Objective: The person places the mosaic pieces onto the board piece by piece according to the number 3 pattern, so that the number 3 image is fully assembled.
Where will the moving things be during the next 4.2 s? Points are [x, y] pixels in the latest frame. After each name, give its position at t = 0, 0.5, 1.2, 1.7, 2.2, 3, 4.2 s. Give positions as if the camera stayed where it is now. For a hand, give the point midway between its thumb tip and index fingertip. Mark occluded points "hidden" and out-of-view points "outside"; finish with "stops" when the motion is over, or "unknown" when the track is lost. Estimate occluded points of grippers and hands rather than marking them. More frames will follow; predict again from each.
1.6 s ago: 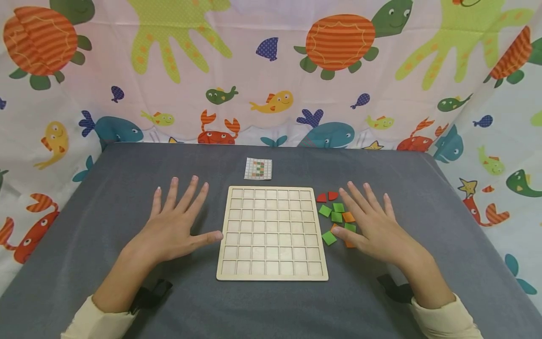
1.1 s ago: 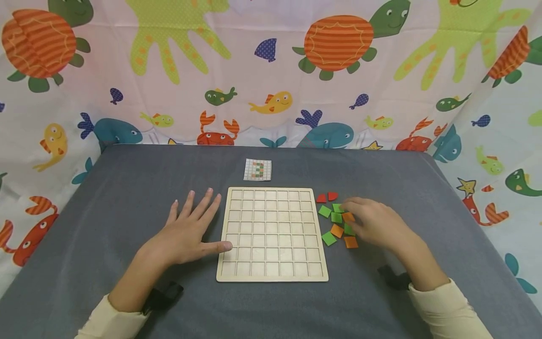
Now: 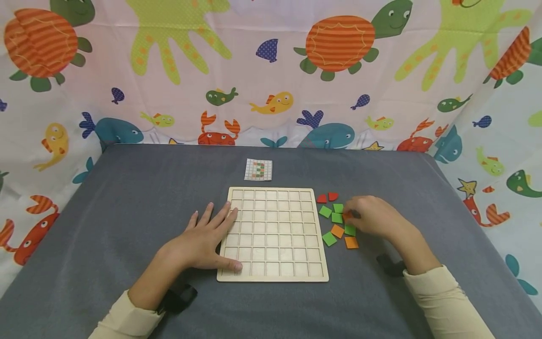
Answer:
orange square tile: [347, 216] [348, 215] [347, 210] [326, 204] [308, 203] [283, 204] [263, 204]
right hand: [345, 221] [344, 221] [345, 211] [326, 204] [306, 202] [284, 206] [264, 207]

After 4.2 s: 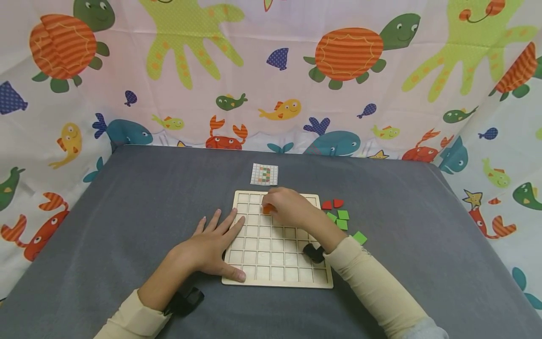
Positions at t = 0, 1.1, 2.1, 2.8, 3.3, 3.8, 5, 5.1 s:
green square tile: [331, 217] [331, 217] [329, 216] [319, 211] [306, 210] [295, 207] [277, 208] [277, 209]
right hand: [270, 211] [275, 213] [332, 216] [319, 211] [307, 209] [295, 207] [279, 211] [279, 211]

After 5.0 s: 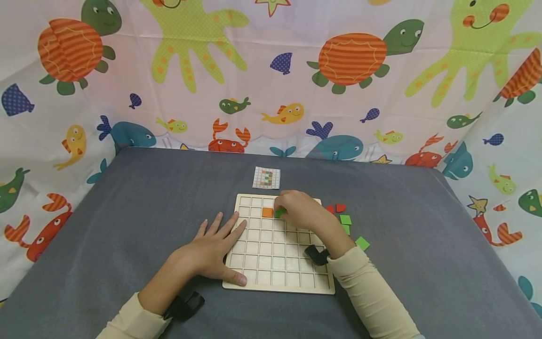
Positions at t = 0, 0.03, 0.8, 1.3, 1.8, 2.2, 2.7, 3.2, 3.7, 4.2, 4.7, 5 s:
red quarter-circle tile: [340, 208] [340, 208] hidden hidden hidden hidden [321, 203] [306, 207] [297, 210] [292, 213] stops
right hand: [281, 214] [281, 214] [302, 205] [341, 205] [337, 203] [333, 205] [318, 209] [302, 212] [294, 216] [291, 214] [291, 216] [311, 207]

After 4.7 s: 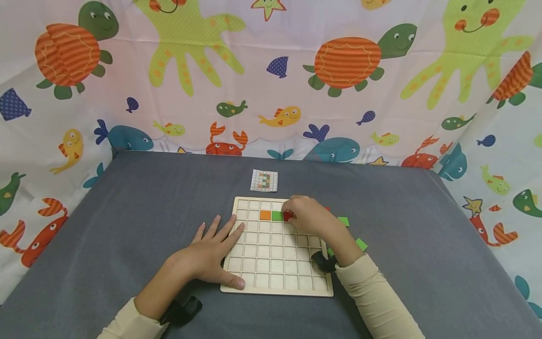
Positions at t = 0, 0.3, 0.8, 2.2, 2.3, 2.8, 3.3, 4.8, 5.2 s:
green square tile: [344, 221] hidden hidden [330, 218] [327, 218] [319, 222] [306, 226] [289, 229] [289, 228]
right hand: [288, 218] [309, 208] [333, 218] [329, 218] [327, 219] [320, 223] [306, 226] [296, 226] [339, 225]

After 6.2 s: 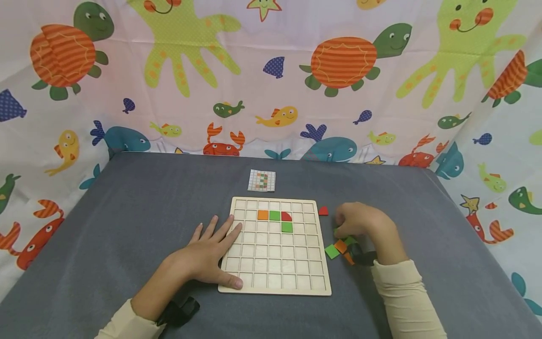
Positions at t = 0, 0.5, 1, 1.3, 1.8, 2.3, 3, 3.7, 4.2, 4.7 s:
green square tile: [340, 233] [332, 229] [325, 226] [316, 227] [298, 232] [296, 236] [277, 237] stops
right hand: [343, 232] [334, 228] [328, 226] [317, 230] [292, 234] [290, 235] [276, 241] [297, 239] [341, 244] [333, 237]

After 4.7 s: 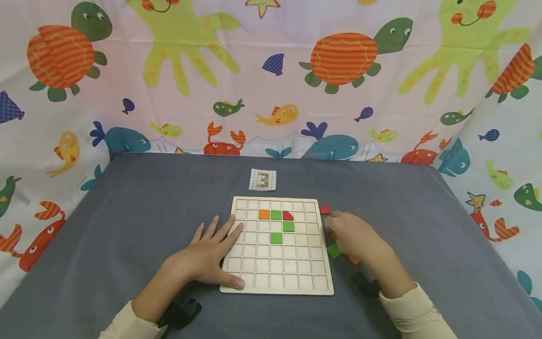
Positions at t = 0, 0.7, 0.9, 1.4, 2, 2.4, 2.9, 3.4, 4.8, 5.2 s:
orange square tile: [336, 240] [327, 234] [326, 235] [314, 237] [301, 239] [294, 239] [289, 238] stops
right hand: [335, 236] [327, 236] [325, 237] [315, 241] [301, 242] [294, 242] [289, 240] [287, 242] unknown

